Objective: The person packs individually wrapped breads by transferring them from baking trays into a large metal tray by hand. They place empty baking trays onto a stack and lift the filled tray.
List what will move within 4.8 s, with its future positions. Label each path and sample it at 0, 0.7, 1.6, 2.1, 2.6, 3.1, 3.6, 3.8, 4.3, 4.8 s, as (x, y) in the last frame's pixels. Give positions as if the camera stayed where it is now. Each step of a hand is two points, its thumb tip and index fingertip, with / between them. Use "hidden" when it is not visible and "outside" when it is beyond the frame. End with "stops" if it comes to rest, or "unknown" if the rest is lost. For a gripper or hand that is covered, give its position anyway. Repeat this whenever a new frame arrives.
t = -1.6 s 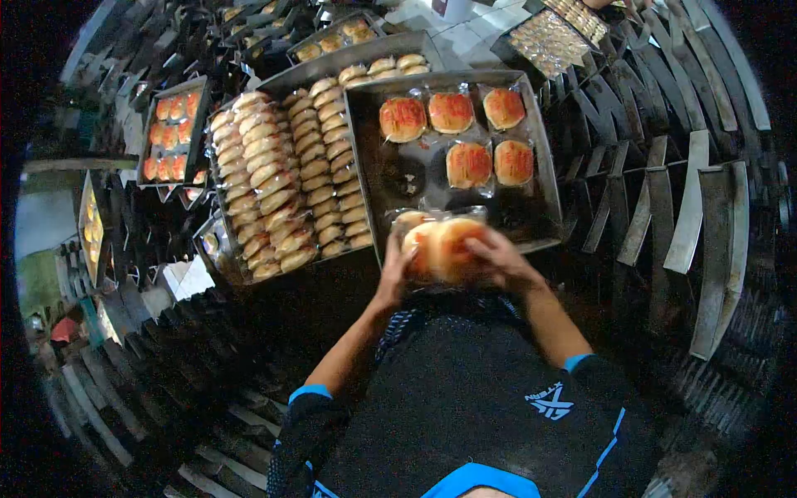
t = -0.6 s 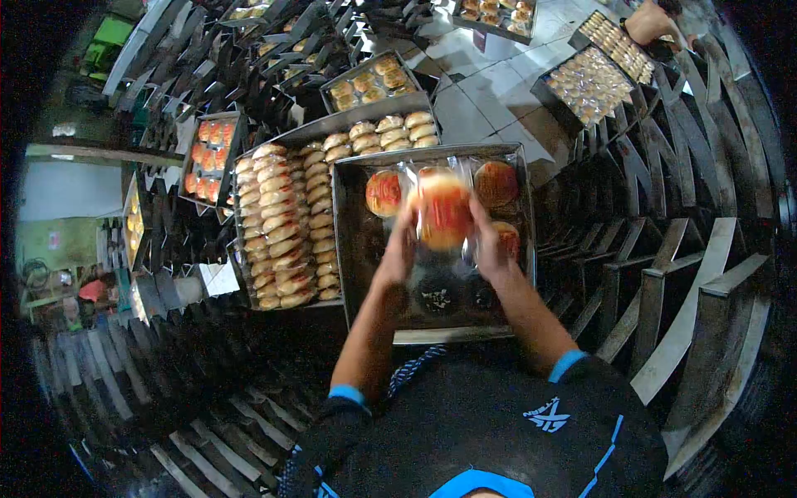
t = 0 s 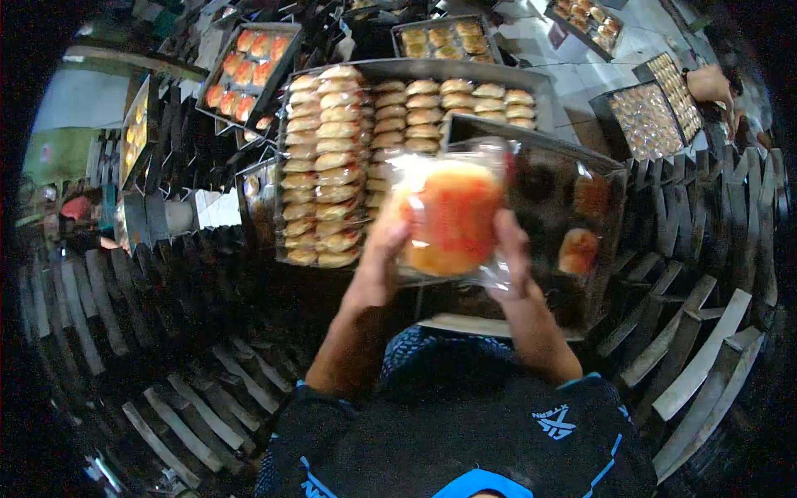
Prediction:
metal baking tray: (529, 230) (529, 230) (529, 230) (529, 230) (529, 230) (529, 230) (529, 230) (529, 230) (529, 230) (547, 290)
stack of red-printed wrapped breads: (448, 218) (372, 208) (375, 226) (375, 226) (375, 226) (375, 226) (375, 226) (375, 226) hidden hidden
stack of red-printed wrapped breads: (592, 195) (592, 195) (592, 195) (573, 182) (516, 168) (380, 130) (367, 144) (368, 144) hidden hidden
left hand: (405, 211)/(427, 185) (359, 232)/(352, 216) (426, 284)/(405, 242) (578, 257)/(557, 236) (512, 163)/(509, 149) (357, 130)/(356, 110) (374, 167)/(356, 137) (379, 176)/(359, 142) (382, 275)/(376, 262) (417, 301)/(430, 290)
right hand: (512, 205)/(467, 182) (399, 184)/(390, 200) (490, 185)/(510, 156) (573, 186)/(601, 170) (535, 154)/(524, 157) (397, 131)/(407, 109) (371, 122)/(389, 134) (375, 113)/(388, 117) (558, 259)/(584, 238) (601, 390)/(620, 362)

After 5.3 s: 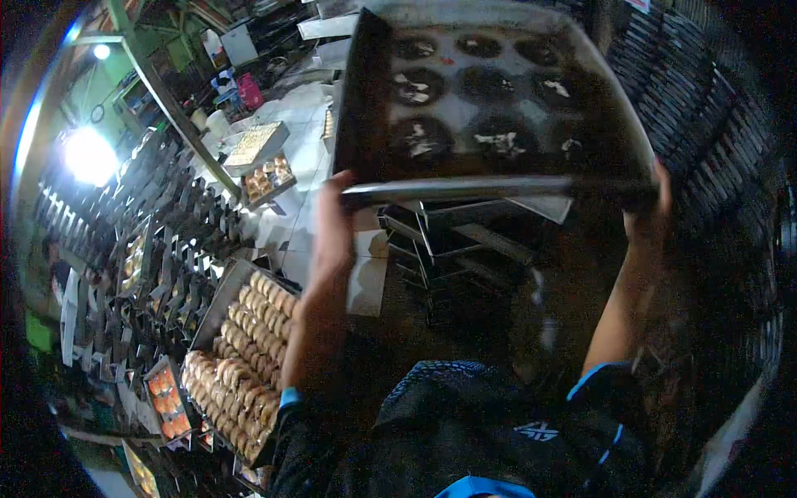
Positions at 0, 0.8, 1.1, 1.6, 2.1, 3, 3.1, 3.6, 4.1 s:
left hand: (327, 177)/(344, 169) (383, 363)/(392, 348) (368, 493)/outside (361, 469)/(356, 473) (350, 436)/(349, 445) outside outside outside outside
right hand: (640, 174)/(645, 153) (431, 233)/(437, 221) (394, 308)/(401, 306) (325, 289)/(328, 285) (309, 275)/(315, 270) (199, 416)/(192, 401) (195, 426)/(189, 414) (195, 476)/(188, 478) (182, 462)/(175, 460)

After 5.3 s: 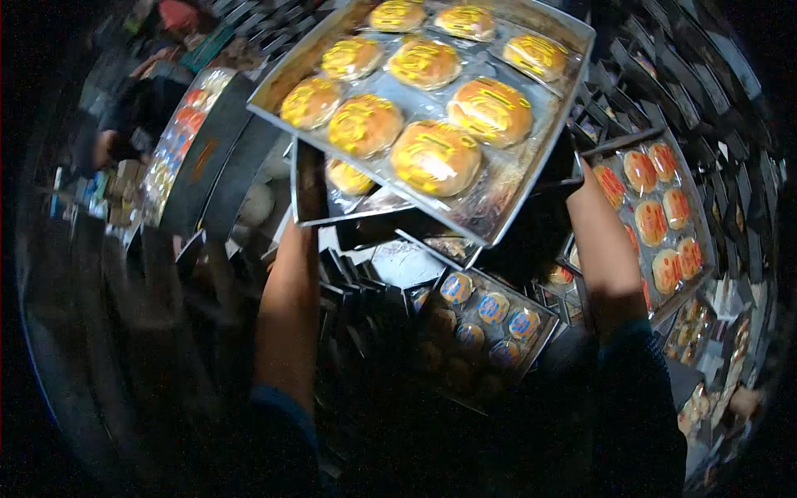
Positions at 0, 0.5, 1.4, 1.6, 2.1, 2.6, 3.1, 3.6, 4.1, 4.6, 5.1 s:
metal baking tray: (421, 106) (483, 199) (465, 318) (454, 308) (458, 273) (449, 272) (441, 313) outside outside stops
metal baking tray: (386, 187) hidden hidden hidden hidden hidden hidden hidden (476, 325) stops
left hand: (319, 228)/(314, 222) (338, 400)/(336, 390) (275, 467)/(276, 457) (291, 430)/(293, 420) (367, 299)/(368, 299) (363, 371)/(362, 369) (294, 430)/(304, 418) outside outside unknown

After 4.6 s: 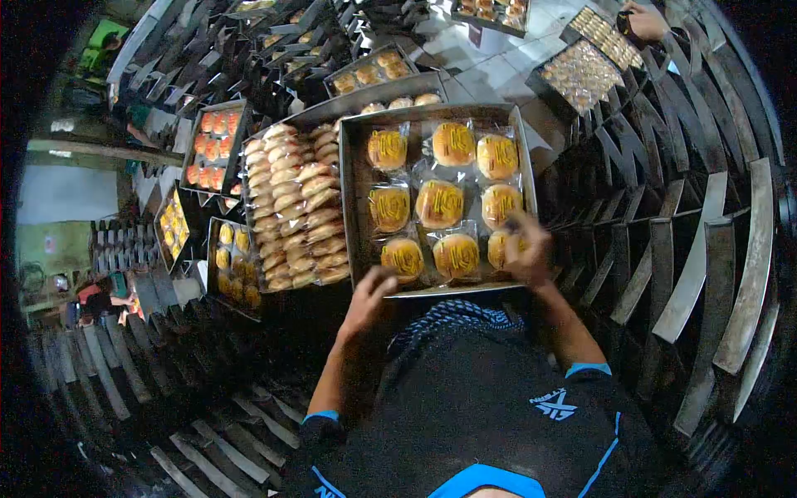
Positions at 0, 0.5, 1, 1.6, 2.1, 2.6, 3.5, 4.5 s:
stack of yellow-printed wrapped breads: (402, 259) (404, 261) (415, 246) (442, 203) (386, 132) (305, 120) (308, 133) (294, 149)
left hand: (396, 277)/(391, 262) (401, 261)/(384, 244) (374, 245)/(374, 224) (411, 192)/(409, 175) (356, 116)/(376, 119) (255, 125)/(281, 112) (312, 134)/(297, 115) (360, 240)/(355, 228)
right hand: (508, 233)/(515, 204) (475, 258)/(487, 239) (417, 250)/(410, 230) (463, 197)/(470, 189) (407, 108)/(394, 117) (314, 97)/(315, 100) (320, 100)/(337, 106) (540, 214)/(538, 209)

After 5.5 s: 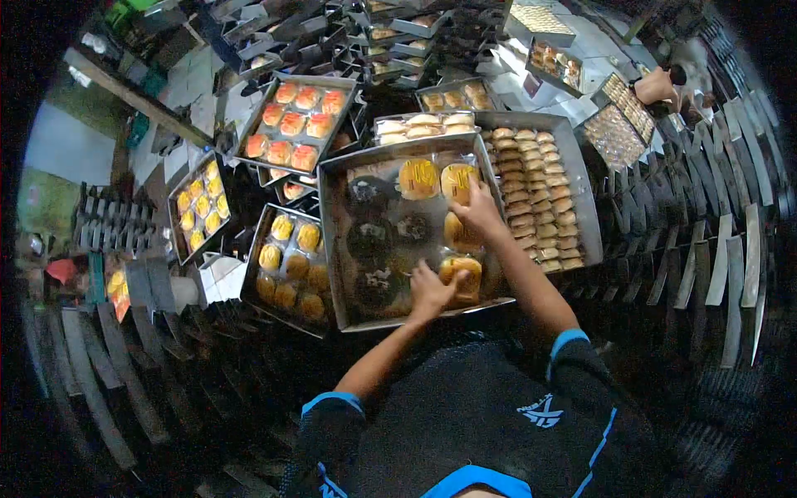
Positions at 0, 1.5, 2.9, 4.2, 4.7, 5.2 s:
stack of yellow-printed wrapped breads: (460, 276) (386, 172) (522, 225) (520, 244) stops
left hand: (458, 272)/(418, 258) (362, 158)/(378, 156) (529, 220)/(520, 231) (557, 273)/(541, 254) (423, 311)/(414, 314) (708, 396)/(742, 348)
right hand: (452, 199)/(473, 170) (401, 155)/(422, 156) (525, 213)/(509, 225) (549, 216)/(534, 208) (575, 264)/(571, 242) unknown

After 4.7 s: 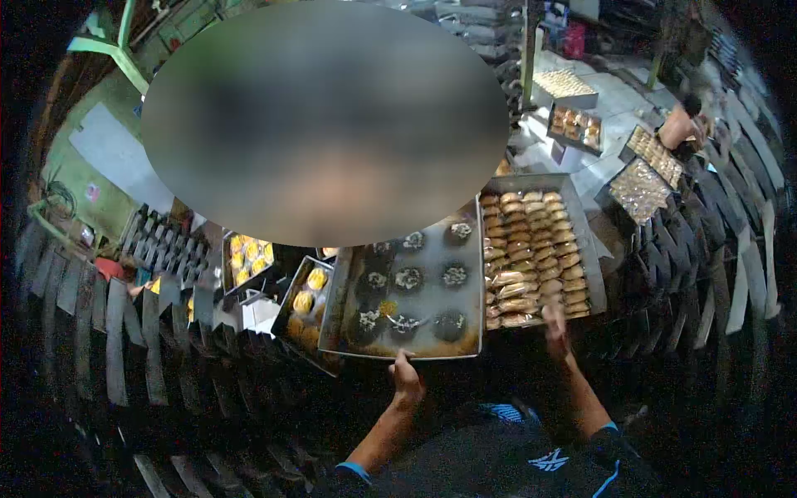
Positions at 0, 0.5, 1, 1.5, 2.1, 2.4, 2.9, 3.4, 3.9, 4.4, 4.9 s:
metal baking tray: (308, 309) (308, 309) (308, 309) (312, 310) (318, 310) (309, 299) (409, 265) (414, 271) stops
stack of yellow-printed wrapped breads: hidden hidden hidden hidden hidden hidden (445, 310) (434, 312) (445, 258) (401, 252) (393, 208)
left hand: (405, 343)/(403, 350) (658, 408)/(673, 314) (678, 324)/(674, 304) (374, 380)/(370, 382) (335, 360)/(339, 363) (344, 372)/(351, 376) (365, 334)/(373, 339) (407, 312)/(385, 307) (434, 258)/(432, 250) (381, 246)/(388, 245) (371, 200)/(388, 198)

